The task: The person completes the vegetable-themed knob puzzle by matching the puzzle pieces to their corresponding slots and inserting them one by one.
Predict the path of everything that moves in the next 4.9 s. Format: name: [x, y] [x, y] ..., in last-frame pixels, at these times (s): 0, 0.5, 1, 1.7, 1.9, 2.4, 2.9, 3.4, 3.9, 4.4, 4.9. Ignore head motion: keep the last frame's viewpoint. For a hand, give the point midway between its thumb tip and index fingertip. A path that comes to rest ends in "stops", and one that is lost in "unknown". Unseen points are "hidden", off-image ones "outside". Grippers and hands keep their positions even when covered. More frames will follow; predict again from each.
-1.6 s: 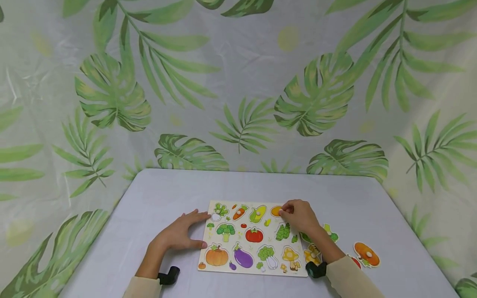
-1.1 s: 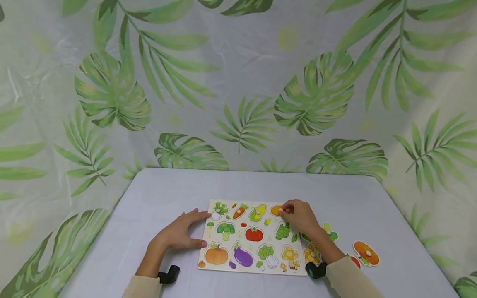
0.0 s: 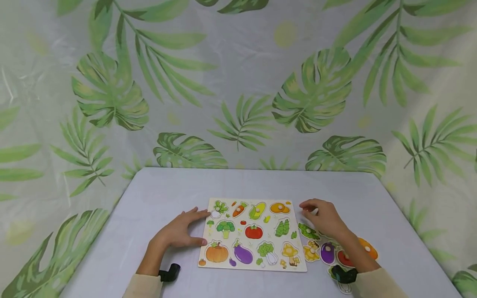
green broccoli puzzle piece: [328, 229] [328, 229] [328, 229] [326, 230] [326, 229] [325, 224] [315, 218] [290, 213] [271, 214] [252, 218] [236, 223]
right hand: [303, 208] [319, 217] [327, 225] [326, 228] [326, 228] [326, 222] [317, 217] [293, 214] [274, 215] [255, 220] [240, 223]

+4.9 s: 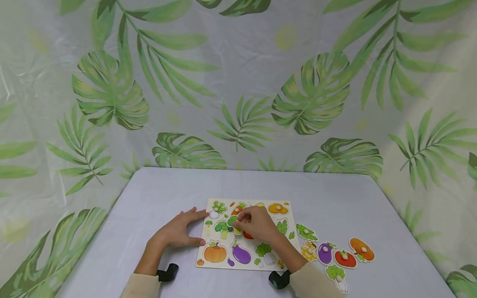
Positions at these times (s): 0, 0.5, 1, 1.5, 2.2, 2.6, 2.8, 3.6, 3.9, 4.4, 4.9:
green broccoli puzzle piece: [235, 223] [223, 226] stops
right hand: [239, 223] [229, 226] [226, 227] [225, 227] [233, 223] [239, 223] [244, 223] [283, 224] [304, 225] [329, 237] [344, 248]

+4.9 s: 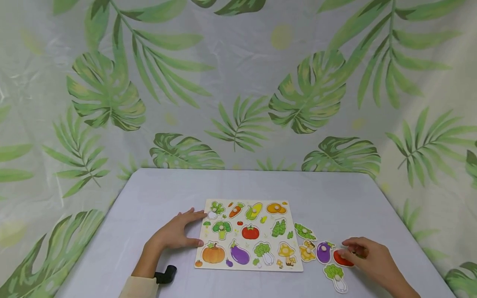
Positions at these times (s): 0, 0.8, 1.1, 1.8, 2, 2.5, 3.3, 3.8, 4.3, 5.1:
red tomato puzzle piece: [343, 257] [342, 257] [342, 257] [340, 250] [336, 246] [323, 238] [299, 227] [288, 224] [278, 225] [261, 226]
right hand: [342, 247] [344, 255] [344, 256] [343, 249] [339, 244] [325, 235] [301, 226] [291, 223] [279, 223] [264, 225]

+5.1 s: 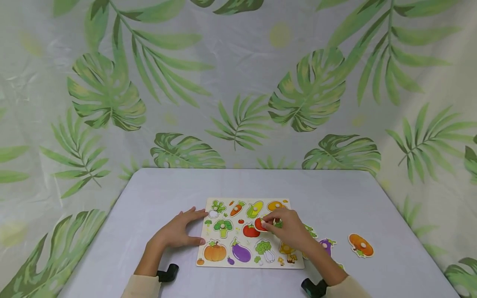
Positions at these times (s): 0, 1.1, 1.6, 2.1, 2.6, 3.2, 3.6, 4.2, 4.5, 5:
red tomato puzzle piece: [262, 224] [251, 230] stops
right hand: [265, 223] [253, 227] [253, 228] [253, 228] [257, 228] [263, 225] [271, 223] [290, 221] [300, 222] [308, 227]

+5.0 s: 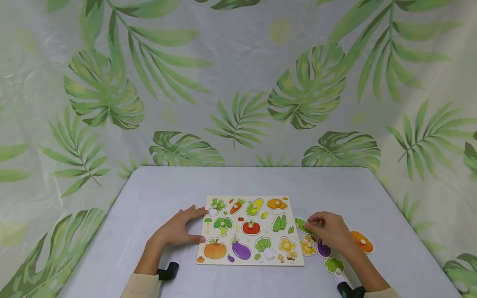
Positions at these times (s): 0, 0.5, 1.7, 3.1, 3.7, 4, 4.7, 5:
green pea pod puzzle piece: [303, 226] [304, 226] [304, 220] [281, 223] stops
right hand: [308, 224] [308, 227] [309, 219] [287, 221] [283, 221] stops

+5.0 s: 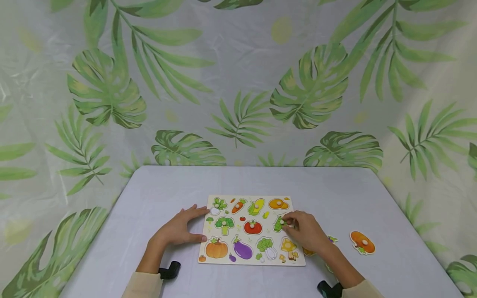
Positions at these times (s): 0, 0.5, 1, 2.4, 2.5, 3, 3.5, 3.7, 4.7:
orange pumpkin puzzle piece: [363, 242] [363, 242] [363, 242] [363, 242] [362, 242] [361, 242] [360, 242] [357, 239] [331, 226]
right hand: [285, 223] [287, 223] [299, 225] [360, 241] [362, 242] [364, 242] [362, 240] [359, 236] [332, 224]

